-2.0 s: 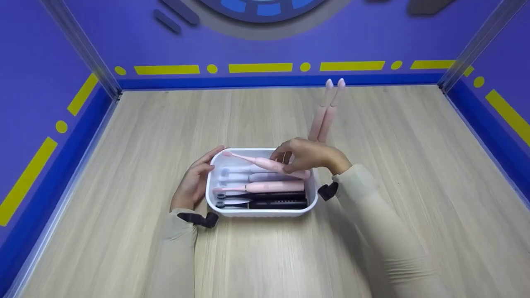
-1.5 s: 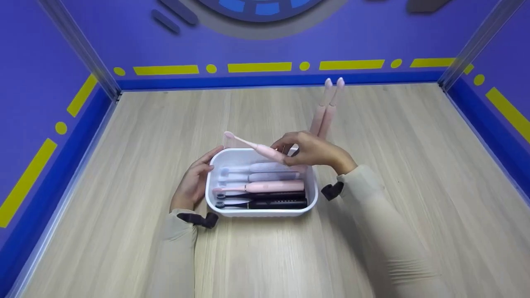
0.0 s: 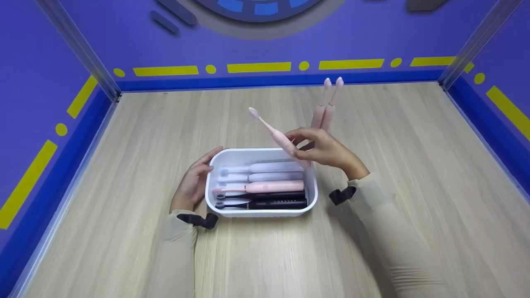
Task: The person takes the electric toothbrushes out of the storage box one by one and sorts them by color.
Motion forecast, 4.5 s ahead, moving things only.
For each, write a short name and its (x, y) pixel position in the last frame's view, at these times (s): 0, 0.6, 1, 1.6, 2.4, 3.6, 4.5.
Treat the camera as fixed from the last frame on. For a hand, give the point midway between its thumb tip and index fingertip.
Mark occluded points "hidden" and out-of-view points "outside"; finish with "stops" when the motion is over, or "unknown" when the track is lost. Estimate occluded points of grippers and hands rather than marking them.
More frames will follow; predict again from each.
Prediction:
pink electric toothbrush: (282, 140) (296, 121) (309, 114) (328, 109) (342, 108) (340, 111) (341, 112)
right hand: (292, 149) (303, 133) (313, 125) (329, 120) (343, 118) stops

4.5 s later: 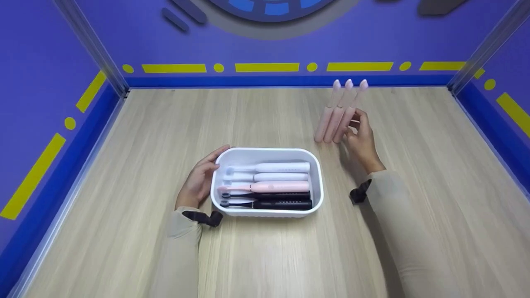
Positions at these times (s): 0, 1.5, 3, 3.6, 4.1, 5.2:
right hand: (350, 122) (349, 122) (347, 121) (318, 133) (297, 151) (287, 183)

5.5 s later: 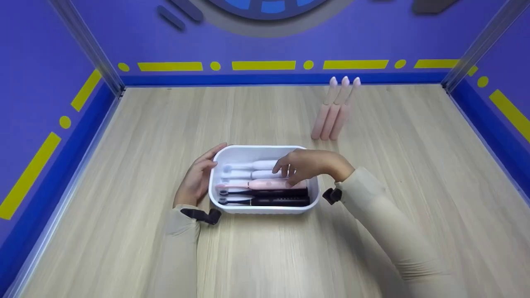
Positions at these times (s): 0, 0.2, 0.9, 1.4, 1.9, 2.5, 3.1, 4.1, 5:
pink electric toothbrush: (263, 184) (263, 184) (263, 184) (263, 184) (263, 184) (263, 184) (263, 181) (262, 172) (265, 152)
right hand: (285, 183) (285, 183) (283, 185) (283, 186) (284, 188) (290, 186) (292, 180) (283, 175) (284, 159)

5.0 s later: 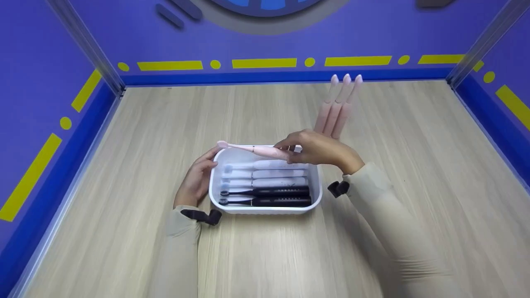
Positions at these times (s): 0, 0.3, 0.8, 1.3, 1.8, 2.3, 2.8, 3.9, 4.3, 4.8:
pink electric toothbrush: (266, 151) (269, 144) (278, 132) (290, 119) (310, 110) (335, 105) (354, 99) (361, 105) stops
right hand: (284, 159) (286, 153) (293, 144) (301, 133) (315, 127) (333, 122) (350, 117) (358, 117) stops

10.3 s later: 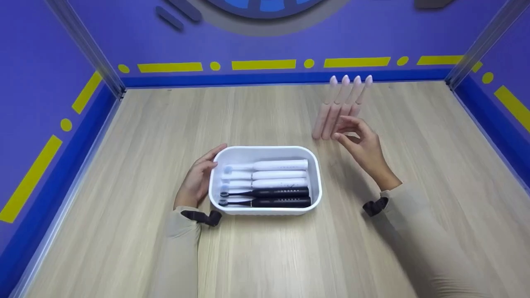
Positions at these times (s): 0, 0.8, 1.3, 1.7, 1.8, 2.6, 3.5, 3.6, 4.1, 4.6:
right hand: (340, 131) (310, 142) (296, 146) (288, 154) (286, 156) (283, 164) stops

